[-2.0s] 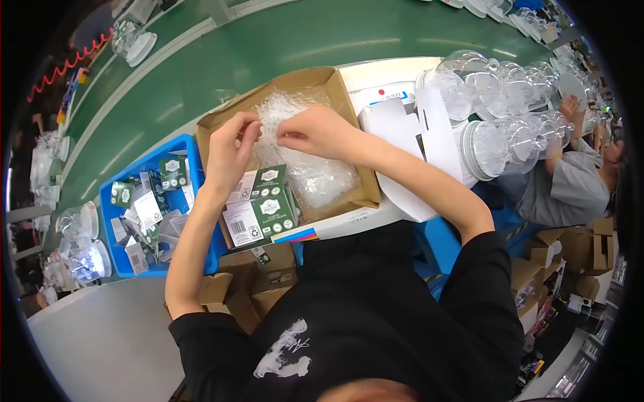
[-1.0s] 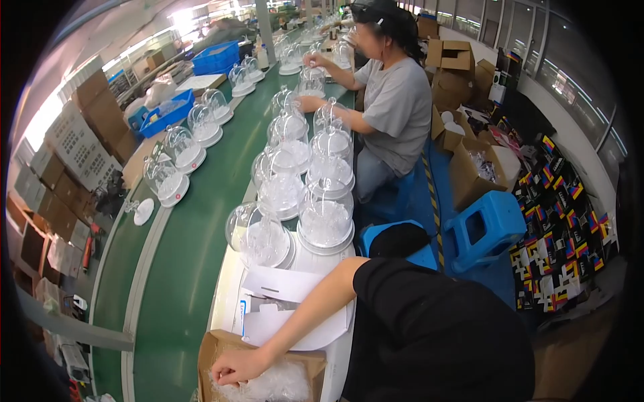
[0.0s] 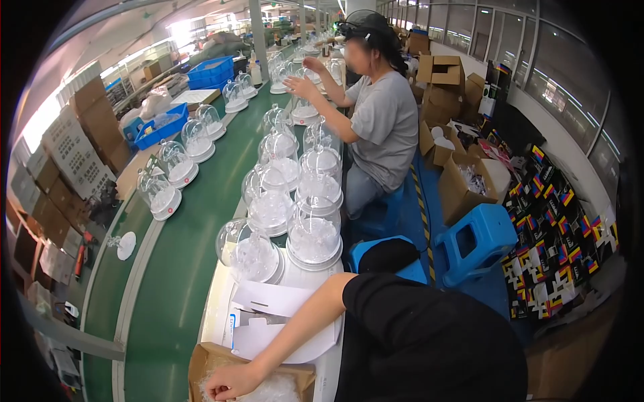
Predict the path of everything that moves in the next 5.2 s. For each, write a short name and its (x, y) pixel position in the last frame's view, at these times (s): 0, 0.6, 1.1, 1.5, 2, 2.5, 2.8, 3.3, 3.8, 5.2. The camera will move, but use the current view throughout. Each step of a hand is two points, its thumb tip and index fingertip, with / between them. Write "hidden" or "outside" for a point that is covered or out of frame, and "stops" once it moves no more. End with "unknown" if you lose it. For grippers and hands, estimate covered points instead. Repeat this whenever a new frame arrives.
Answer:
left hand: outside outside outside outside outside outside outside outside (227, 401)/(218, 394) (231, 401)/(240, 398)
right hand: (221, 398)/(222, 399) outside outside outside (220, 395)/(216, 394) (218, 395)/(216, 393) (218, 394)/(213, 393) (223, 397)/(218, 397) (224, 380)/(217, 380) (231, 392)/(226, 395)

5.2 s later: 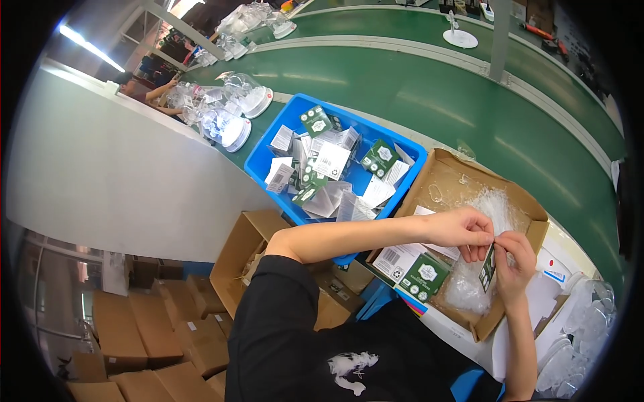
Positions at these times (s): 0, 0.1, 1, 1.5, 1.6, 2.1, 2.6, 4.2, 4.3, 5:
green and white folded hang tag: (488, 267) (490, 267) (482, 269) (479, 251) (481, 248) (475, 260) (473, 257) (471, 261) (473, 264) (458, 252)
thin clear plastic loop fastener: (494, 240) (495, 239) (488, 250) (483, 228) (484, 227) (480, 239) (486, 233) (485, 234) (484, 234) hidden
left hand: (491, 243)/(486, 251) (492, 237)/(486, 248) (486, 242)/(479, 249) (474, 230)/(473, 228) (475, 228)/(474, 227) (469, 227)/(466, 228) (479, 228)/(480, 222) (476, 233)/(479, 230) (476, 233)/(478, 229) (465, 219)/(473, 200)
right hand: (497, 245)/(499, 240) (500, 245)/(500, 240) (495, 254)/(492, 253) (493, 236)/(485, 235) (496, 232)/(488, 232) (488, 243)/(481, 242) (492, 237)/(487, 231) (493, 241)/(489, 230) (492, 240)/(489, 229) (477, 226)/(472, 224)

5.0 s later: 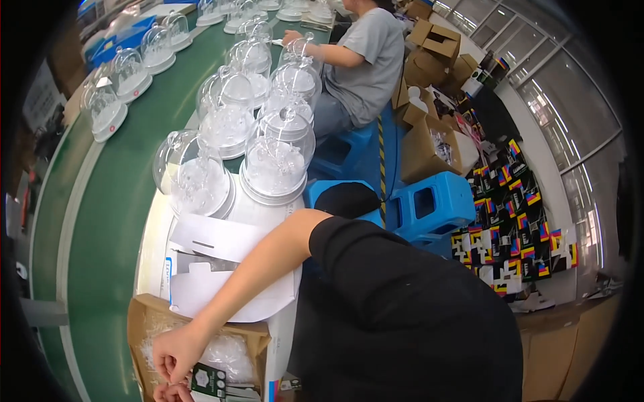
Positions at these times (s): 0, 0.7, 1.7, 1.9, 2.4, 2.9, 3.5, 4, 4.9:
green and white folded hang tag: (207, 382) (203, 383) (192, 375) (194, 379) (150, 394) hidden hidden hidden hidden
green and white folded hang tag: (210, 393) (210, 393) (210, 393) (210, 393) (210, 393) (210, 393) (208, 395) (202, 398) (174, 400)
thin clear plastic loop fastener: hidden hidden hidden hidden hidden hidden hidden (165, 358) (154, 349)
left hand: (179, 387)/(161, 381) (173, 384)/(156, 378) (170, 385)/(156, 380) (169, 384)/(158, 380) outside unknown
right hand: (177, 382)/(178, 384) (176, 381)/(176, 379) (165, 373)/(168, 371) (165, 373)/(168, 371) (174, 362)/(171, 358) (184, 366)/(178, 366) (190, 364)/(167, 360) (172, 359)/(170, 357) (146, 341)/(163, 349)

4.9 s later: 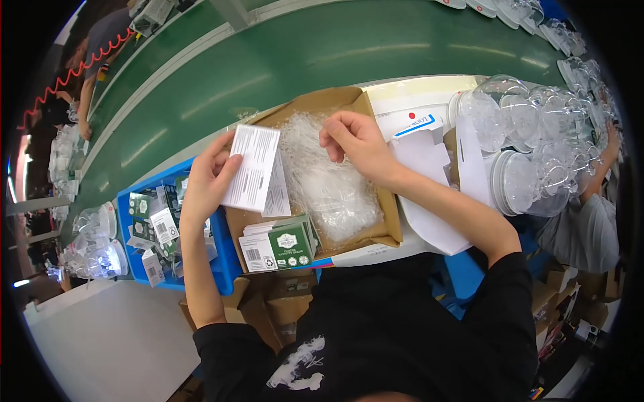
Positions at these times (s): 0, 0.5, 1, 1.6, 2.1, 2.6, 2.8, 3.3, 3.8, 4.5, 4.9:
green and white folded hang tag: (252, 168) (292, 182) (288, 176) (290, 189) (282, 202) (288, 171) (284, 178) (283, 175) (290, 179) (299, 182) (298, 178)
thin clear plastic loop fastener: (323, 131) (317, 144) (311, 159) hidden hidden (308, 157) (307, 163) (310, 160) (312, 161) (317, 167) (312, 164)
left hand: (242, 158)/(239, 134) (279, 172)/(283, 164) (285, 168)/(291, 163) (290, 171)/(290, 170) (284, 176)/(285, 178) (293, 172)/(290, 151) (287, 174)/(291, 165) (288, 171)/(290, 160) (294, 175)/(300, 162) (302, 171)/(310, 174) (301, 167)/(310, 171)
right hand: (329, 119)/(327, 141) (313, 182)/(324, 175) (315, 157)/(317, 158) (319, 143)/(324, 132) (299, 188)/(296, 178) (312, 162)/(314, 155) (311, 168)/(315, 162) (315, 160)/(321, 155) (315, 169)/(320, 161) stops

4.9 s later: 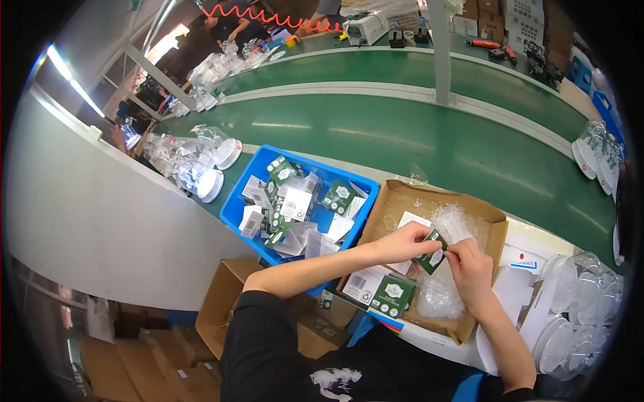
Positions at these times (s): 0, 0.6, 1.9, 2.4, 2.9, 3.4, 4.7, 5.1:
green and white folded hang tag: (432, 252) (431, 275) (420, 271) (424, 269) (428, 259) (423, 258) (428, 264) (430, 260)
left hand: (441, 246)/(441, 253) (436, 253)/(446, 244) (432, 246)/(438, 248) (438, 248)/(440, 247) (438, 234)/(446, 229) (438, 232)/(440, 230) (431, 250)/(441, 235) (431, 247)/(445, 225)

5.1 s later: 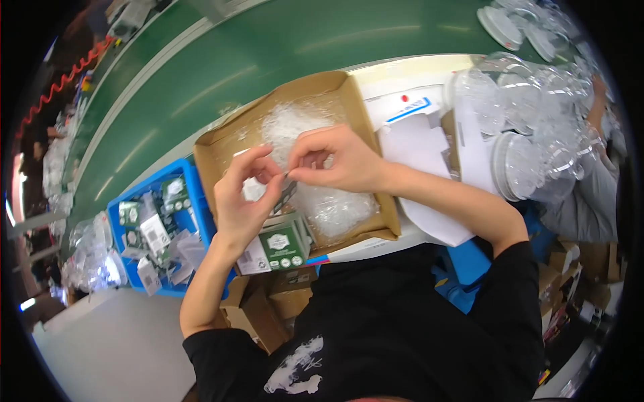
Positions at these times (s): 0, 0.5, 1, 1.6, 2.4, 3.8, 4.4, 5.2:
green and white folded hang tag: (286, 193) (289, 202) (285, 199) (285, 198) (279, 177) (463, 12) outside outside
thin clear plastic loop fastener: (286, 174) (282, 182) (281, 182) (282, 181) (272, 155) outside outside outside
left hand: (280, 177)/(272, 147) (275, 187)/(263, 153) (274, 187)/(266, 154) (273, 185)/(267, 162) (274, 172)/(255, 137) outside outside outside
right hand: (298, 177)/(296, 171) (294, 185)/(293, 180) (293, 186)/(295, 180) (292, 187)/(292, 180) (285, 149)/(282, 147) outside outside outside

